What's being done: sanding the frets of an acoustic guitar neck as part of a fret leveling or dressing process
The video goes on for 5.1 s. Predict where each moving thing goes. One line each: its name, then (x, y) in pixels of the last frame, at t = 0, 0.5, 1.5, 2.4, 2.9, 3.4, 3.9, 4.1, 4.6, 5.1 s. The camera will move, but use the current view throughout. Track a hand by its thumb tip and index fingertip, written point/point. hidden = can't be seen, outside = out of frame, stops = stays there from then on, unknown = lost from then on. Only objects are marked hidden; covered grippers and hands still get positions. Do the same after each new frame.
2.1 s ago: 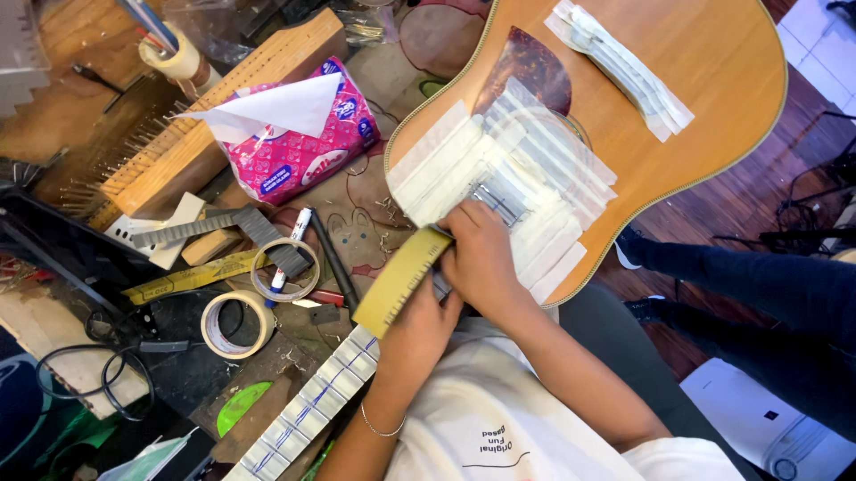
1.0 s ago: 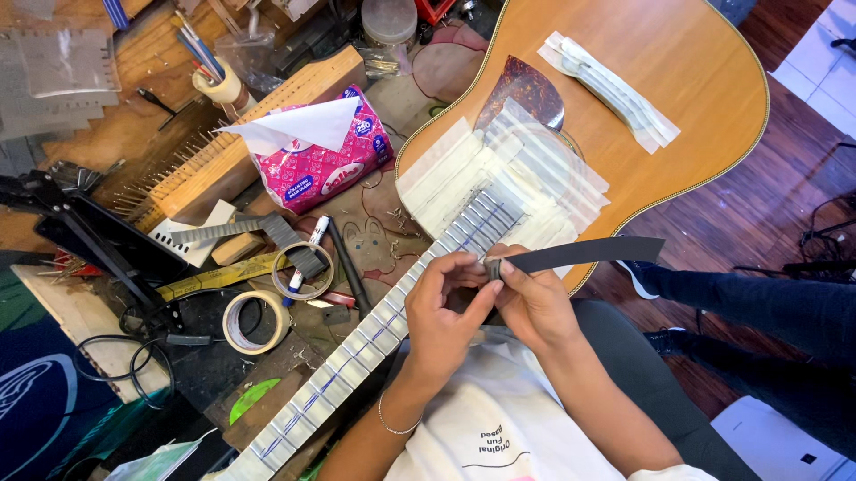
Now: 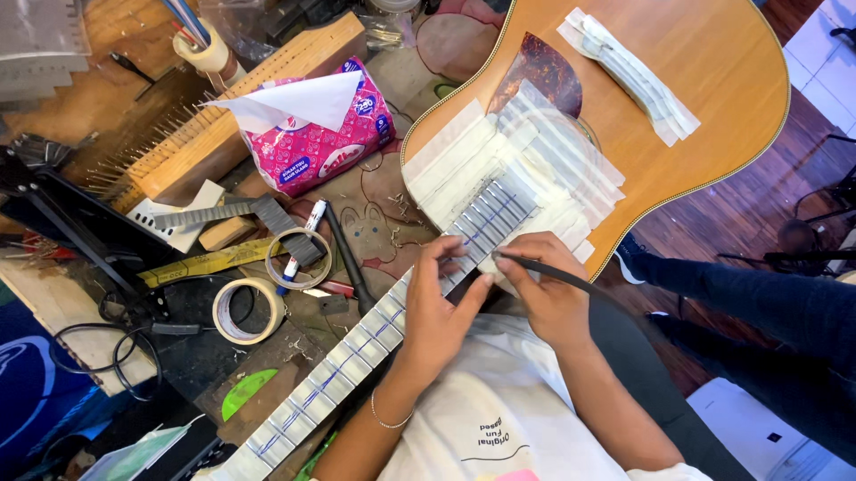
yellow-backed gray sandpaper strip: (562, 277) (490, 321) (462, 320) (459, 316) (451, 315) (444, 307) (441, 301) (458, 321) stops
left hand: (490, 277)/(457, 239) (456, 265)/(441, 239) stops
right hand: (496, 262)/(503, 252) (487, 256)/(493, 249) (486, 256)/(483, 254) (488, 253)/(482, 253) (485, 252)/(480, 252) (477, 250)/(474, 245) (480, 245)/(470, 243) (495, 262)/(489, 264) stops

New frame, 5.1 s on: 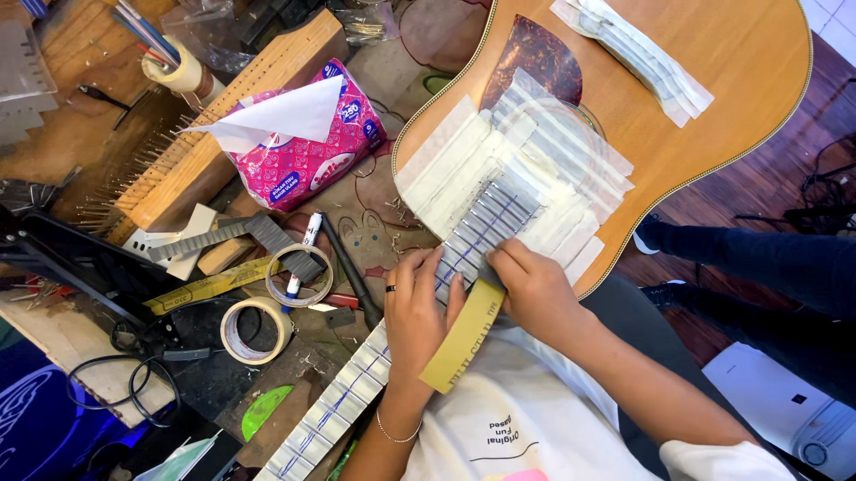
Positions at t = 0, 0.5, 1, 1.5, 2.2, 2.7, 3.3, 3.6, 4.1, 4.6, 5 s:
yellow-backed gray sandpaper strip: (465, 330) (456, 324) (440, 309) (426, 288) (442, 304) (426, 288) (441, 303) (465, 324) (480, 331) (475, 330) (424, 287)
right hand: (500, 267)/(490, 264) (491, 262)/(483, 259) (483, 248)/(472, 245) (463, 234)/(460, 232) (470, 238)/(464, 237) (463, 234)/(458, 231) (477, 246)/(470, 242) (491, 261)/(488, 259) (496, 266)/(495, 266) (498, 268)/(494, 267) (481, 248)/(470, 240)

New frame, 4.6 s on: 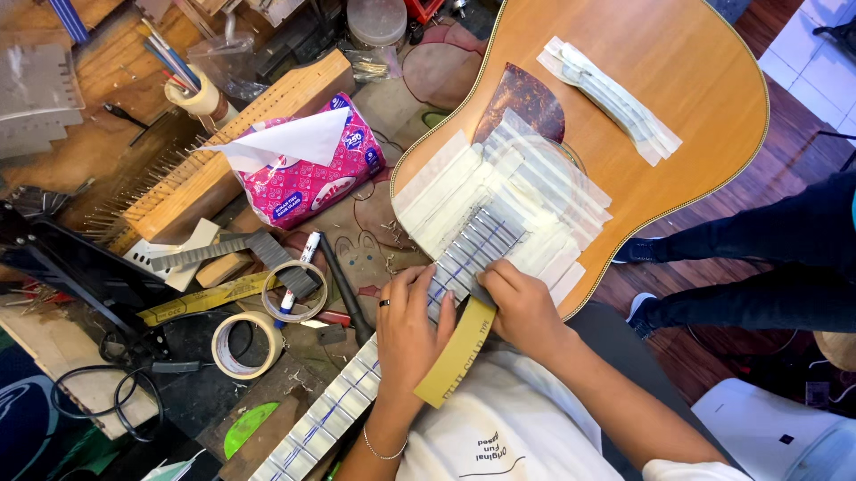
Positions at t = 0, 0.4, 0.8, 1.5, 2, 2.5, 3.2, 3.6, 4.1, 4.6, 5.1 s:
yellow-backed gray sandpaper strip: (460, 347) (413, 304) (450, 341) (415, 302) (506, 353) (551, 339) (496, 341) (427, 312) (414, 302) (424, 304) (444, 308)
right hand: (484, 288)/(480, 287) (468, 268)/(458, 261) (493, 288)/(482, 287) (461, 260)/(454, 253) (495, 289)/(501, 294) (495, 281)/(493, 274) (474, 280)/(474, 276) (447, 260)/(446, 249) (441, 259)/(444, 249) (451, 262)/(448, 251) (447, 266)/(443, 257)

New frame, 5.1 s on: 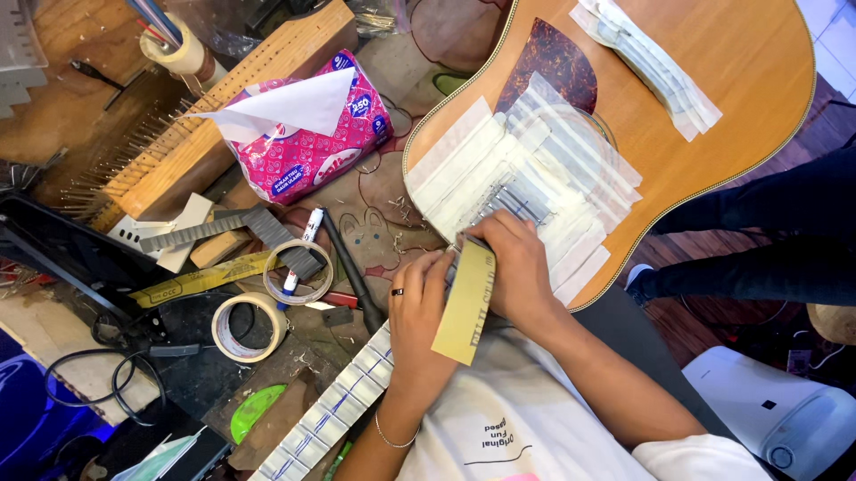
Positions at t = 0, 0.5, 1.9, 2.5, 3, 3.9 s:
yellow-backed gray sandpaper strip: (465, 298) (465, 288) (445, 295) (426, 276) (429, 282) (509, 342)
right hand: (469, 253)/(465, 243) (461, 249)/(472, 241) (473, 254)/(478, 243) (466, 239)/(467, 231) (464, 241)/(463, 231) (498, 273)/(504, 271)

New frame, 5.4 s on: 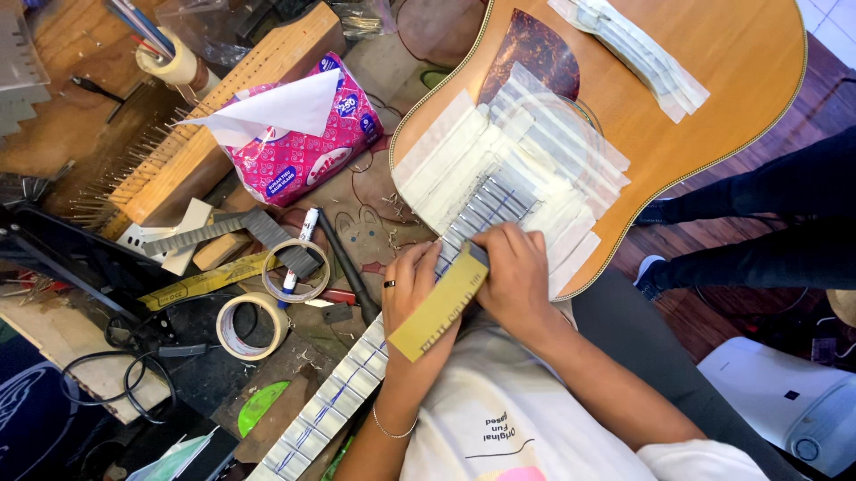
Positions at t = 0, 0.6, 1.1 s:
yellow-backed gray sandpaper strip: (441, 303) (458, 313) (483, 327)
right hand: (467, 254)/(474, 243) (479, 267)/(482, 256) (484, 265)/(489, 258)

